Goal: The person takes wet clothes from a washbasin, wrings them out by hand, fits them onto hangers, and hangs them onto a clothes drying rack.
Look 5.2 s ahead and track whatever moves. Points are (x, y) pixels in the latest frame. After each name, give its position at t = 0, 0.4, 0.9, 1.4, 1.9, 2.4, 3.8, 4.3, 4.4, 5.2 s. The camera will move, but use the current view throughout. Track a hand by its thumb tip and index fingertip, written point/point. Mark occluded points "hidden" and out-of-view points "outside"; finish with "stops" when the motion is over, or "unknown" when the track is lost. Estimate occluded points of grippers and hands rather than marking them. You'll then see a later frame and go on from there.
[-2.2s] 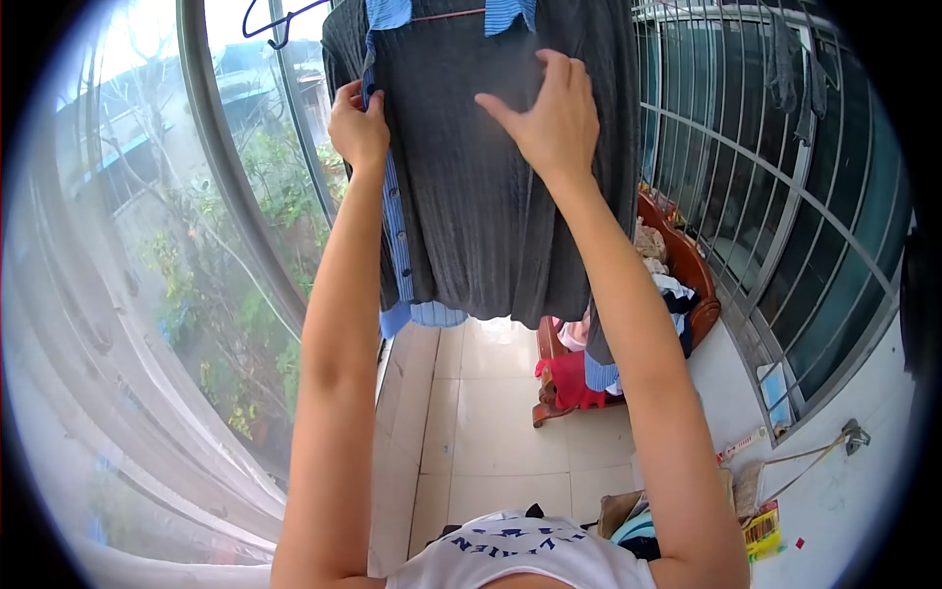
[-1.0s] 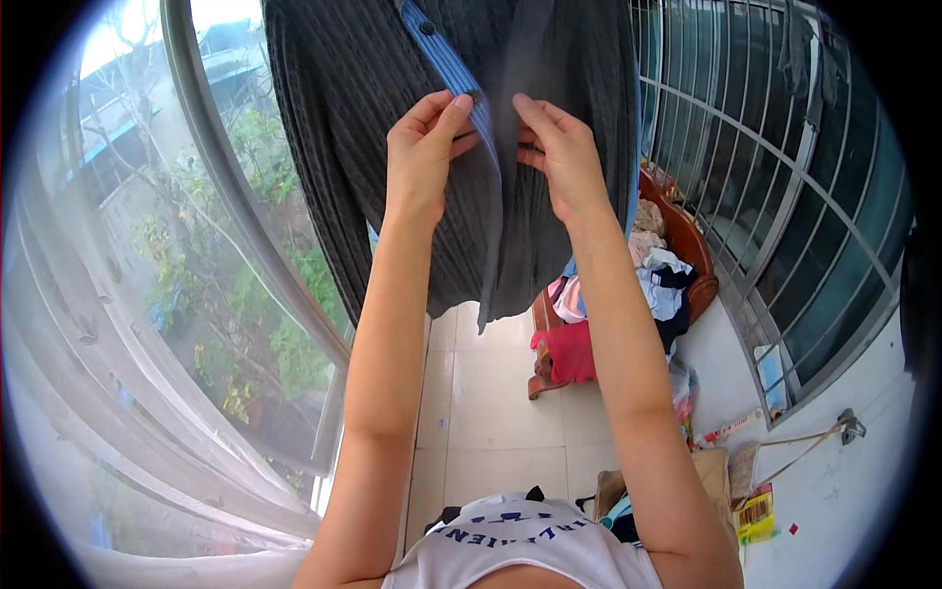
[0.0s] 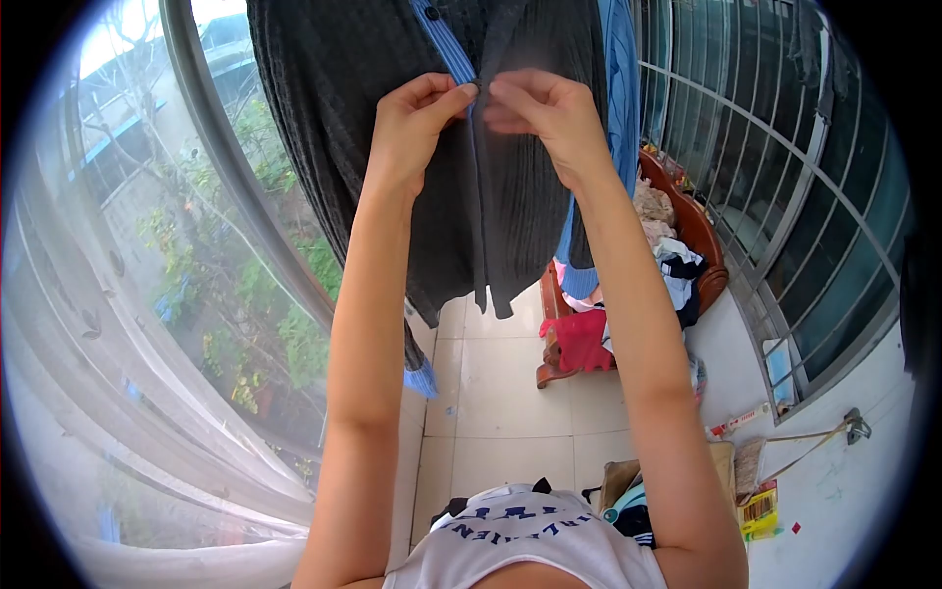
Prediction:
dark grey shirt with blue collar and cuffs: (449, 135) (452, 129) (463, 127) (467, 126) (460, 123) (467, 117) (508, 210) (507, 214) (514, 213) (457, 184)
left hand: (467, 89)/(467, 91) (479, 72)/(481, 90) (470, 67)/(475, 75) (473, 67)/(472, 69) (468, 70)/(462, 65) (402, 78)/(394, 62) (451, 328)/(456, 320) (596, 373)/(595, 353) (587, 375)/(590, 362) (583, 440)/(588, 428)
right hand: (503, 85)/(491, 84) (488, 87)/(500, 84) (498, 88)/(506, 85) (495, 77)/(496, 81) (484, 87)/(496, 84) (545, 71)/(549, 86) (622, 316)/(600, 329) (645, 330)/(602, 327) (643, 337)/(602, 331) (604, 448)/(608, 433)

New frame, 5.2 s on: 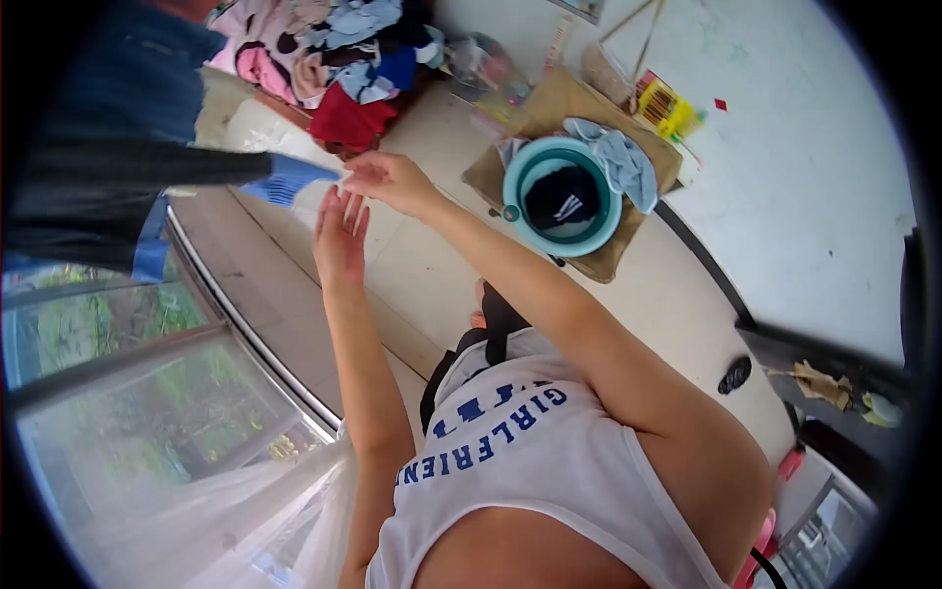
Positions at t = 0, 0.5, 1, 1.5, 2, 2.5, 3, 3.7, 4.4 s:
black shorts with white stripes: (561, 199) (561, 199) (576, 178) (610, 159) (623, 170) (645, 155) (631, 155) (661, 146) (643, 144)
left hand: (327, 201)/(330, 186) (527, 229)/(530, 233) (533, 234)/(537, 238) (564, 170)/(598, 182) (581, 186)/(595, 188) (623, 164)/(626, 176) (630, 180)/(619, 176) (629, 154)/(635, 170) (642, 180)/(608, 151)
right hand: (350, 186)/(348, 170) (555, 232)/(556, 221) (552, 216)/(545, 210) (615, 203)/(617, 186) (635, 169)/(632, 161) (636, 148)/(618, 138) (603, 150)/(604, 143) (632, 129)/(616, 123) (606, 140)/(609, 131)

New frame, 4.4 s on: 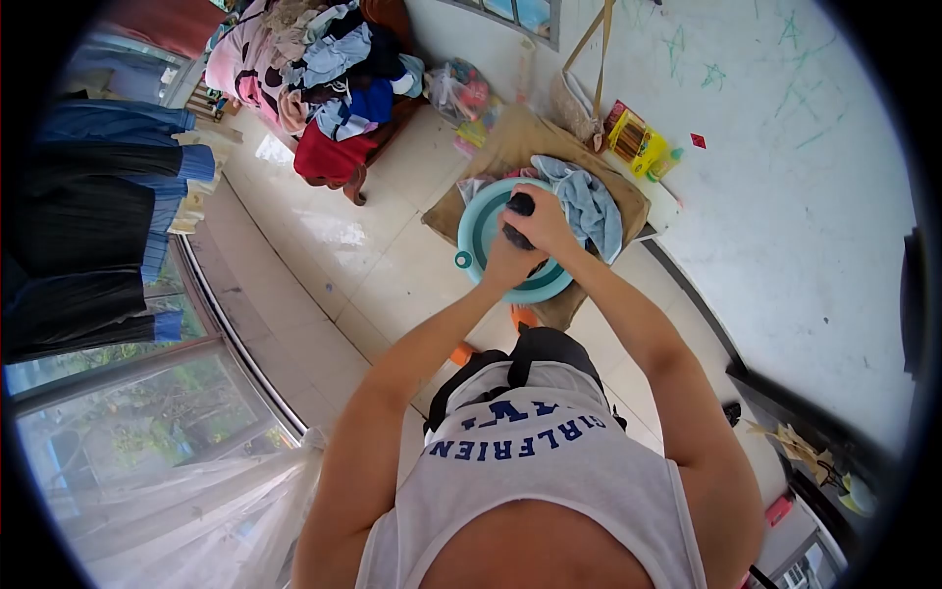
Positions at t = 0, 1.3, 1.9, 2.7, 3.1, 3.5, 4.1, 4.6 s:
black shorts with white stripes: (521, 228) (369, 251) (194, 360) (210, 341) (212, 328) (234, 338) (232, 316) (239, 309)
left hand: (552, 252)/(523, 216) (316, 263)/(341, 241) (183, 341)/(190, 325) (185, 337)/(178, 330) (189, 310)/(200, 305) (193, 293)/(206, 288) (240, 319)/(245, 315) (235, 299)/(234, 292)
right hand: (502, 213)/(513, 200) (404, 177)/(410, 170) (161, 347)/(165, 340) (185, 288)/(185, 277) (196, 297)/(190, 286) (240, 301)/(237, 293) (246, 306)/(242, 301) (232, 287)/(230, 281)

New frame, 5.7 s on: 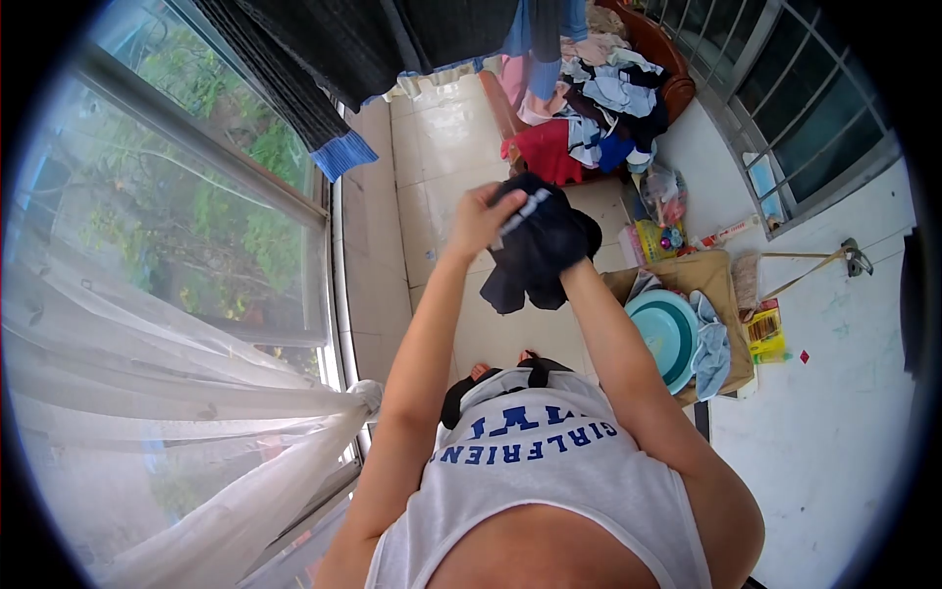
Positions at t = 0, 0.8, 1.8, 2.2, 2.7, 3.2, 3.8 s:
black shorts with white stripes: (537, 243) (538, 203) (538, 228) (499, 246) (501, 224) (495, 211) (527, 208)
left hand: (521, 196)/(520, 201) (455, 198)/(455, 180) (488, 197)/(495, 202) (538, 202)/(530, 198) (489, 205)/(483, 188) (506, 219)/(516, 207) (524, 234)/(531, 215)
right hand: (509, 220)/(509, 213) (598, 149)/(610, 136) (567, 179)/(566, 175) (523, 223)/(516, 225) (481, 222)/(474, 222) (478, 222)/(477, 207) (500, 212)/(497, 201)

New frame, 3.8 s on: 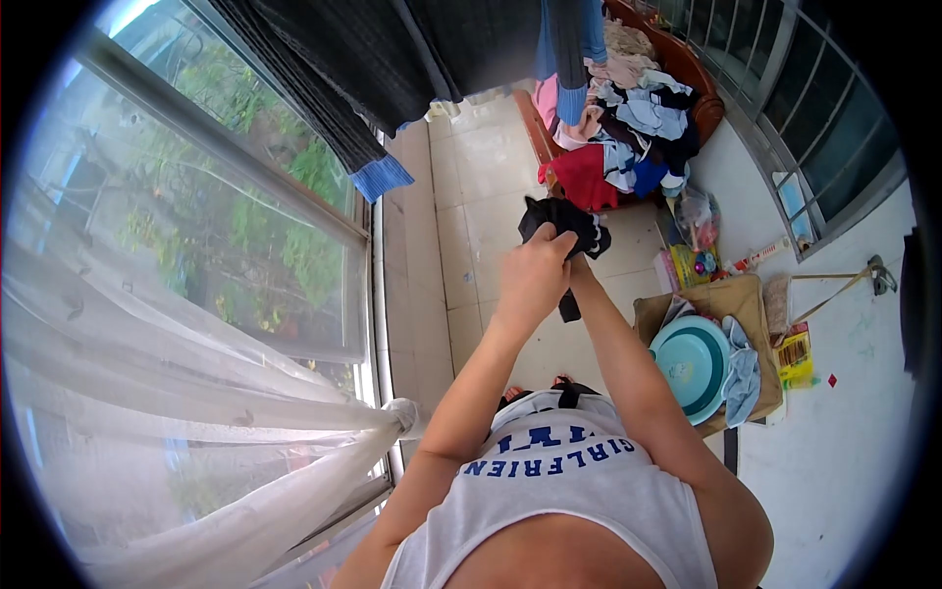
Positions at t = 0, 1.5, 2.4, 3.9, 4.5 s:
black shorts with white stripes: (564, 236) (535, 240) (534, 246) (525, 202) (519, 166)
left hand: (560, 262)/(567, 244) (432, 189)/(441, 193) (516, 166)/(532, 159) (420, 142)/(411, 128) (347, 52)/(343, 79)
right hand: (537, 238)/(534, 227) (658, 204)/(665, 193) (561, 182)/(557, 181) (597, 106)/(602, 85) (574, 18)/(604, 17)

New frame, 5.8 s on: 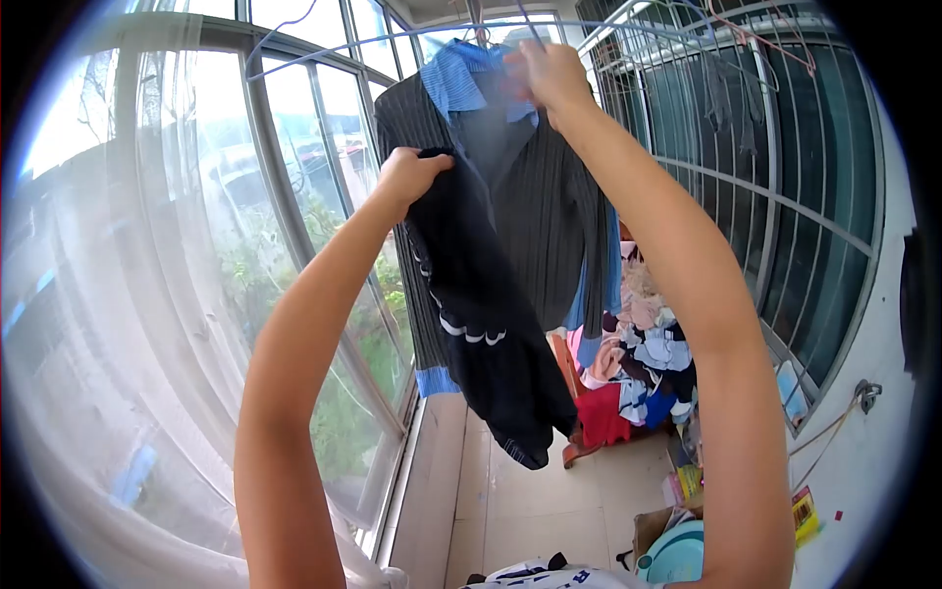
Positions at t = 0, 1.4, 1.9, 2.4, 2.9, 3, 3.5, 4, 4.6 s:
black shorts with white stripes: (478, 309) (522, 426) (521, 435) (520, 439) (544, 439) (546, 440) (562, 427) (550, 391) (453, 206)
purple wire hanger: (523, 71) (562, 390) (546, 367) (525, 378) (540, 388) (540, 384) (558, 358) (537, 299) (447, 28)
left hand: (449, 160)/(434, 170) (510, 389)/(505, 381) (512, 381)/(509, 376) (469, 384)/(473, 377) (500, 396)/(496, 396) (498, 393)/(493, 397) (481, 384)/(485, 384) (443, 334)/(451, 328) (335, 152)/(337, 156)
right hand: (520, 39)/(506, 58) (640, 396)/(645, 390) (556, 453)/(566, 429) (589, 457)/(598, 445) (598, 421)/(603, 403) (598, 413)/(603, 368) (644, 366)/(651, 357) (630, 326)/(639, 315) (520, 63)/(530, 68)

